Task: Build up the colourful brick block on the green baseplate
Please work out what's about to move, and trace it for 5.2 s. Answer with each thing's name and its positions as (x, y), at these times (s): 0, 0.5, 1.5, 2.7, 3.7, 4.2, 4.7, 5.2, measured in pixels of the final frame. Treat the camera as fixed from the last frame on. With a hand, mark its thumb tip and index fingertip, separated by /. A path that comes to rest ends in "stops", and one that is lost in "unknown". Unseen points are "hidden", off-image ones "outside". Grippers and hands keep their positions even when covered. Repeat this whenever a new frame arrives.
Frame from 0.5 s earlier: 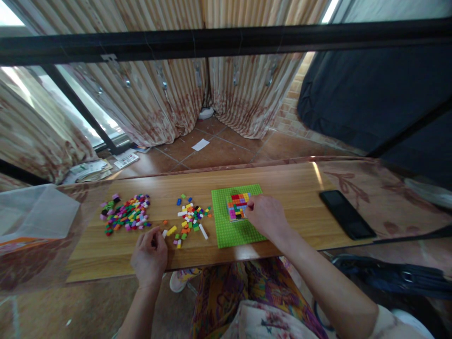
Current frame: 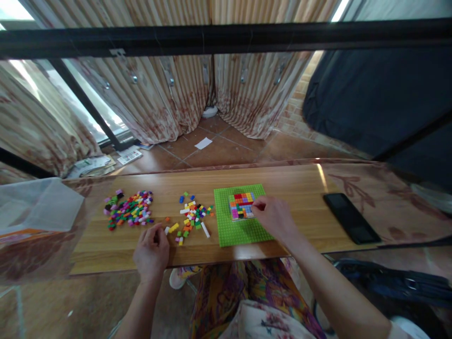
short white brick: (167, 230) (167, 230) (167, 230) (167, 230) (209, 241) (258, 229) (249, 239) (165, 241)
left hand: (160, 229)/(162, 225) (160, 230)/(162, 225) (161, 230)/(163, 225) (161, 229)/(163, 224) (210, 246)/(207, 238) (265, 232)/(260, 228) (257, 243)/(254, 239) (166, 245)/(166, 241)
right hand: (256, 207)/(253, 211) (256, 206)/(252, 210) (255, 207)/(255, 212) (253, 207)/(256, 215) (241, 259)/(237, 243) (259, 238)/(255, 226) (252, 251)/(246, 238) (214, 243)/(209, 245)

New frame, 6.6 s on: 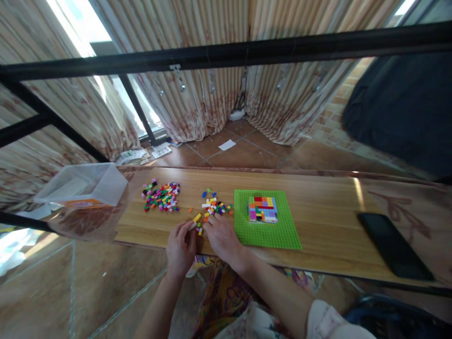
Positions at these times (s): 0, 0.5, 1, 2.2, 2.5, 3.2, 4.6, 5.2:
small white brick: hidden (273, 223) (277, 212) (275, 210) (275, 211) hidden hidden hidden
small white brick: hidden hidden hidden hidden hidden hidden (223, 224) (279, 218)
left hand: (194, 231)/(195, 223) (192, 223)/(191, 218) (191, 217)/(189, 212) stops
right hand: (206, 230)/(206, 233) (275, 227)/(270, 226) (280, 211)/(275, 212) (276, 209)/(273, 211) (278, 209)/(275, 211) (226, 213)/(221, 214) (226, 224)/(222, 229) (284, 220)/(279, 218)

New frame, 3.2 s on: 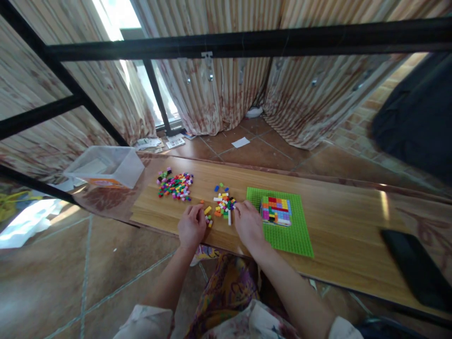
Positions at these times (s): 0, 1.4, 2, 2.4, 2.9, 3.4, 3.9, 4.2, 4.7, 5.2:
small white brick: hidden (234, 219) (291, 221) (286, 220) stops
right hand: (237, 209)/(232, 209) (238, 220)/(233, 224) (299, 223)/(293, 221) (295, 222)/(288, 220) (295, 221)/(288, 219) (290, 218)/(287, 219) (293, 217)/(292, 220) (312, 196)/(301, 197) (253, 197)/(257, 188) (302, 159)/(285, 161)

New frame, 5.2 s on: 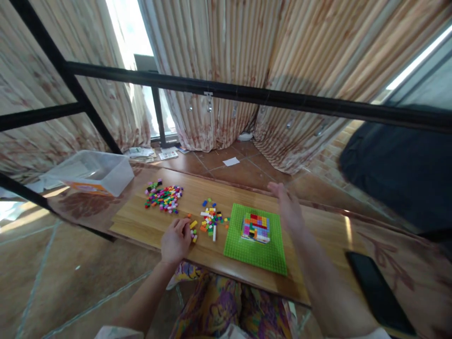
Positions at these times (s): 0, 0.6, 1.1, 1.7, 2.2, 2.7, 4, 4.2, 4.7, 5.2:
long white brick: (215, 233) (215, 233) (215, 233) (215, 231) (254, 212) stops
right hand: (280, 184)/(268, 184) (245, 209)/(247, 213) (243, 213)/(241, 212) (220, 236)/(214, 231) (262, 213)/(255, 212) (259, 215)/(252, 216) (256, 215)/(251, 213) (228, 231)/(223, 230) (211, 236)/(208, 230) (213, 240)/(209, 236)

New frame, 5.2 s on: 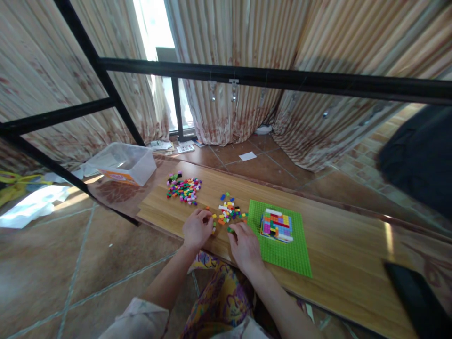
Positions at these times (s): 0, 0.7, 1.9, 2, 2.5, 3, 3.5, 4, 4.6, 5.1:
long yellow brick: (213, 217) hidden (266, 217) stops
left hand: (211, 217)/(212, 217) (236, 217)/(236, 221) (265, 219)/(271, 215) (265, 218)/(270, 215) (262, 222)/(267, 216) (265, 221)/(268, 210) stops
right hand: (231, 233)/(227, 229) (258, 237)/(252, 228) (271, 220)/(264, 217) (272, 220)/(264, 216) (271, 225)/(263, 219) (270, 221)/(265, 215) (272, 221)/(266, 216) (273, 222)/(266, 214) (268, 223)/(264, 214) (268, 226)/(263, 213)

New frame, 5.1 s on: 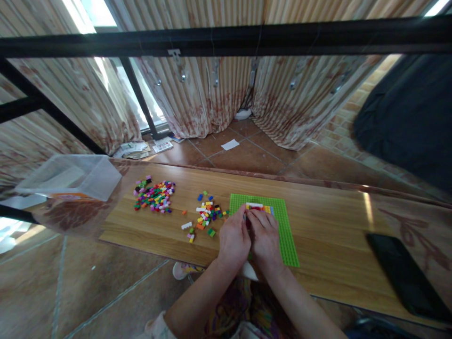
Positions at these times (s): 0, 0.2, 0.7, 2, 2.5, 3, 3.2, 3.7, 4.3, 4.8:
short white brick: (186, 225) (186, 225) hidden hidden (251, 205) (252, 207) (252, 208) stops
left hand: (243, 221)/(248, 205) (243, 221)/(247, 206) (193, 228)/(197, 215) (238, 207)/(241, 203) (254, 205)/(254, 203) (255, 205)/(253, 203) (256, 205)/(253, 204) (236, 201)/(234, 198) (180, 217)/(182, 210) (193, 213)/(197, 208)
right hand: (248, 224)/(243, 211) (249, 225)/(243, 212) (255, 226)/(245, 210) (260, 209)/(256, 210) (256, 206)/(252, 207) (255, 206)/(252, 207) (254, 207)/(252, 207) (278, 211)/(274, 208) (307, 246)/(304, 241) (303, 245)/(299, 241)

